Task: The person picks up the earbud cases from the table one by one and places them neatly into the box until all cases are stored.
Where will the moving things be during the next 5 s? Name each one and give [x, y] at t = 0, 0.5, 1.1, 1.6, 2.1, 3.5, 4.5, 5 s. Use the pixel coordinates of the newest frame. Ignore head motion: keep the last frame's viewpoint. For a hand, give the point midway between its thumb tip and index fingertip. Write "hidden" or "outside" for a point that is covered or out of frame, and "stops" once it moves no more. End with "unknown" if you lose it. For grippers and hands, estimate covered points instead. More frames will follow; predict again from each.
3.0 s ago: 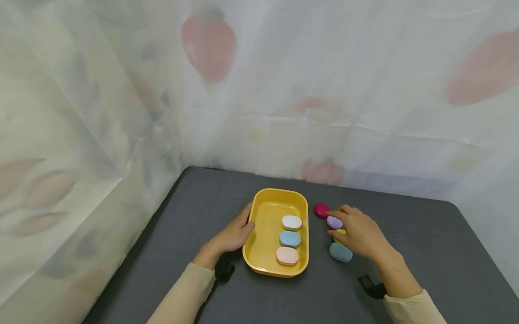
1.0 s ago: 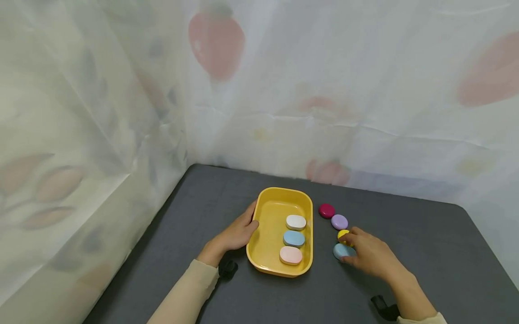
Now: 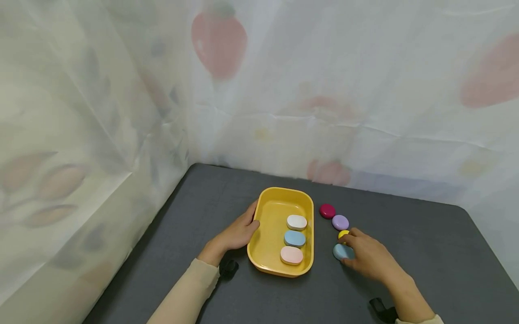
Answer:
light blue oval earbud case: [345, 253] [343, 250] [337, 242] [333, 237] [330, 232] [315, 227] [296, 230] [285, 235]
right hand: [334, 257] [334, 252] [328, 243] [323, 237] [320, 233] [305, 228] [285, 232] [275, 237]

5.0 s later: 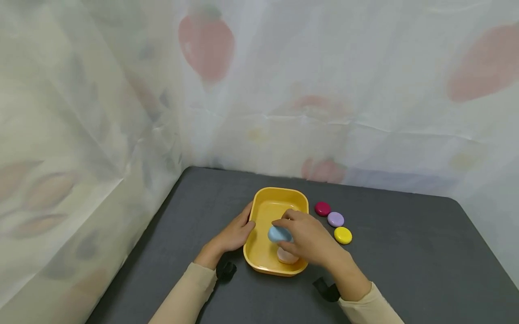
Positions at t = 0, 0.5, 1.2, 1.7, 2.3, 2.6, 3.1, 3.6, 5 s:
light blue oval earbud case: [280, 234] [275, 238] [269, 245] [267, 246] [265, 248] stops
right hand: [270, 237] [263, 240] [258, 247] [255, 249] [254, 251] [253, 252] [253, 252] [253, 252] [274, 238]

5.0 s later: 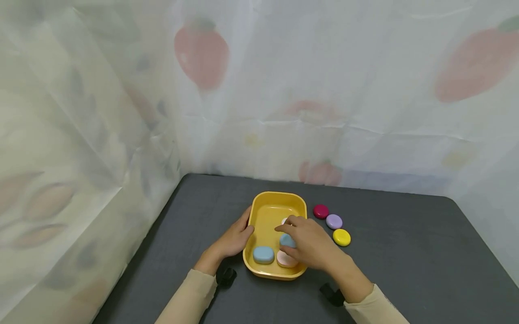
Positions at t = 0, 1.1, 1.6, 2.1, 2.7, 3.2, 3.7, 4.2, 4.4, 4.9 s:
round yellow earbud case: [341, 238] [341, 238] [341, 238] [341, 238] [341, 236] [341, 236] [341, 237] [337, 234] [335, 233] [328, 229]
right hand: [272, 241] [306, 233] [318, 235] [326, 237] [331, 240] [332, 241] [332, 241] [329, 239] [327, 237] [320, 234]

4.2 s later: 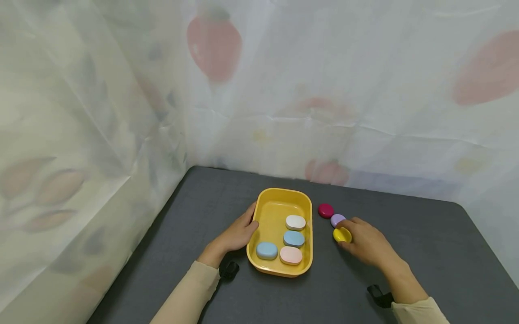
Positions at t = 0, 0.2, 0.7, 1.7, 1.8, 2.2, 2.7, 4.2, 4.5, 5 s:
round yellow earbud case: [342, 235] [340, 233] [334, 229] [314, 224] [311, 224] [303, 224] [295, 226] [277, 230] [275, 230] [273, 231]
right hand: [333, 239] [332, 237] [324, 234] [303, 229] [301, 229] [293, 228] [285, 230] [268, 232] [266, 233] [264, 234]

